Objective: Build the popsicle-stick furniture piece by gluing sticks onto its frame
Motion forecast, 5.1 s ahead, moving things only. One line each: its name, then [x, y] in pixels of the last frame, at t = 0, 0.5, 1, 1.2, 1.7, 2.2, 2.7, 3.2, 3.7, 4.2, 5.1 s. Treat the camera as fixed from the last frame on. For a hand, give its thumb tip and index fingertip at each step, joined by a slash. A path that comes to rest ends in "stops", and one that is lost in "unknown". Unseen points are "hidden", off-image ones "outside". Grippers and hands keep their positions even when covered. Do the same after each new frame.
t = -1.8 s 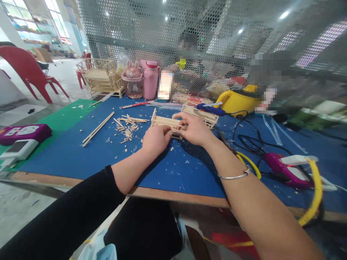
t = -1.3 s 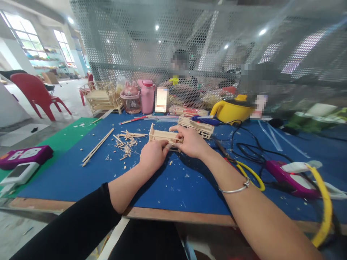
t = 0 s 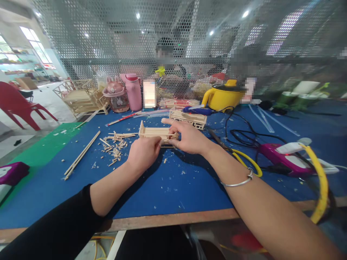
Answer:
left hand: [159, 142]/[158, 147] [161, 142]/[159, 143] [161, 142]/[161, 145] [162, 143]/[162, 145] [162, 143]/[163, 144] stops
right hand: [170, 140]/[161, 121] [169, 139]/[158, 124] [169, 139]/[158, 124] [170, 139]/[158, 124] [170, 139]/[158, 125] [169, 139]/[158, 125] [185, 136]/[170, 124] [183, 129]/[179, 127] [168, 140]/[168, 138] [171, 141]/[169, 135] [202, 135]/[193, 134]

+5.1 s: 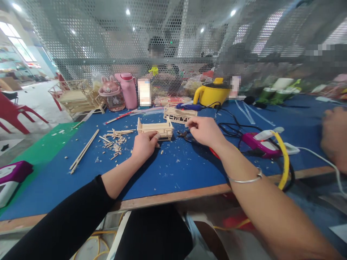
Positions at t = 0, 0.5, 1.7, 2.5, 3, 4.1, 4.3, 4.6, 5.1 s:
blue hot glue gun: [191, 107] [185, 106] [183, 138] [184, 136] [180, 137] [182, 138] [184, 139] [181, 131] [183, 132]
right hand: [193, 127]/[185, 126] [180, 112]/[182, 107] [185, 145]/[183, 133] [186, 144]/[183, 132] [182, 144]/[180, 133] [184, 145]/[181, 134] [186, 146]/[183, 134] [182, 137]/[181, 131] [184, 139]/[185, 139]

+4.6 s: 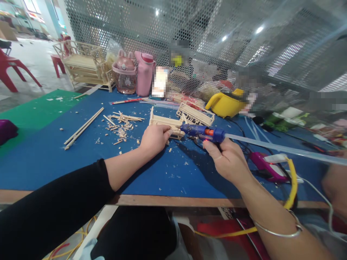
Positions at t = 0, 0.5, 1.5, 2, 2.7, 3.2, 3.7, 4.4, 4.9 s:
blue hot glue gun: [204, 134] [205, 136] [208, 138] [229, 127] [227, 100] [222, 100] [228, 105] [219, 110] [211, 118]
left hand: [170, 131]/[173, 136] [171, 131]/[173, 134] [169, 131]/[169, 129] [168, 136]/[166, 127] [166, 134]/[163, 135] [167, 131]/[166, 135] [168, 139]/[164, 143] [172, 132]/[173, 131] [168, 131]/[171, 127]
right hand: [204, 141]/[200, 134] [205, 144]/[201, 144] [208, 146]/[204, 148] [225, 134]/[218, 132] [225, 105]/[224, 104] [220, 106]/[221, 102] [226, 111]/[221, 110] [218, 116]/[215, 112] [212, 125]/[207, 120]

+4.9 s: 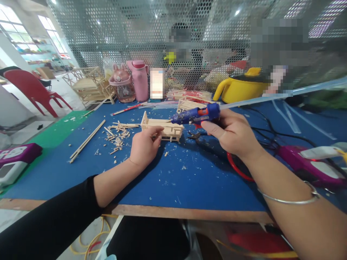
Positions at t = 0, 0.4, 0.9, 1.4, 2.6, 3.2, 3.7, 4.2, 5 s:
blue hot glue gun: [198, 115] [191, 126] [191, 125] [189, 127] [220, 95] [210, 105] [213, 103] stops
left hand: [159, 135]/[163, 130] [142, 122]/[142, 118] [147, 124]/[147, 122] [148, 127]/[149, 123] [157, 134]/[156, 135] [158, 135]/[154, 138] [162, 135]/[155, 136] [169, 138]/[155, 137] [145, 122]/[150, 119]
right hand: [201, 122]/[198, 117] [193, 132]/[188, 125] [191, 132]/[188, 126] [190, 133]/[188, 127] [221, 99]/[223, 94] [212, 105]/[209, 93] [181, 125]/[175, 118] [165, 141]/[160, 141] [166, 133]/[166, 132]

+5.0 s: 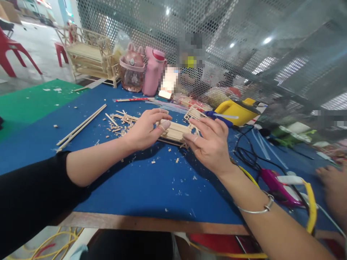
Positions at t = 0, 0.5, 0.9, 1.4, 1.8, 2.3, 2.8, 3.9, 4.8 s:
left hand: [169, 123]/[172, 121] [169, 125]/[170, 125] [169, 126]/[170, 126] [169, 126]/[170, 126] [168, 132]/[175, 119] [175, 139]/[185, 119] [178, 135]/[192, 113] [179, 136]/[191, 116] [174, 150]/[173, 142]
right hand: [186, 139]/[183, 138] [182, 139]/[180, 137] [182, 138]/[180, 136] [183, 141]/[178, 135] [183, 141]/[179, 135] [185, 141]/[178, 135] [187, 141]/[179, 134] [189, 146]/[179, 134] [191, 147]/[180, 134]

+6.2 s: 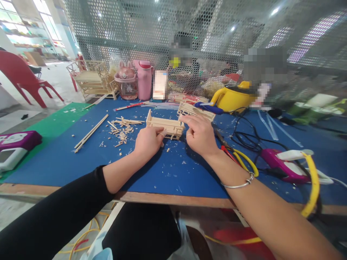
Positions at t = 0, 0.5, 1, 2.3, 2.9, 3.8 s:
small wooden stick bench frame: [165, 126] [167, 126] [169, 120] [158, 121] [156, 121] [155, 119]
left hand: [166, 132]/[165, 130] [167, 119]/[170, 115] [171, 116]/[173, 119] [153, 111]/[155, 112] [153, 113]/[153, 113] [155, 114]/[155, 113]
right hand: [191, 130]/[177, 121] [186, 141]/[183, 140] [185, 133]/[181, 129] [172, 118]/[165, 112] [168, 116]/[166, 113] [162, 118]/[159, 113]

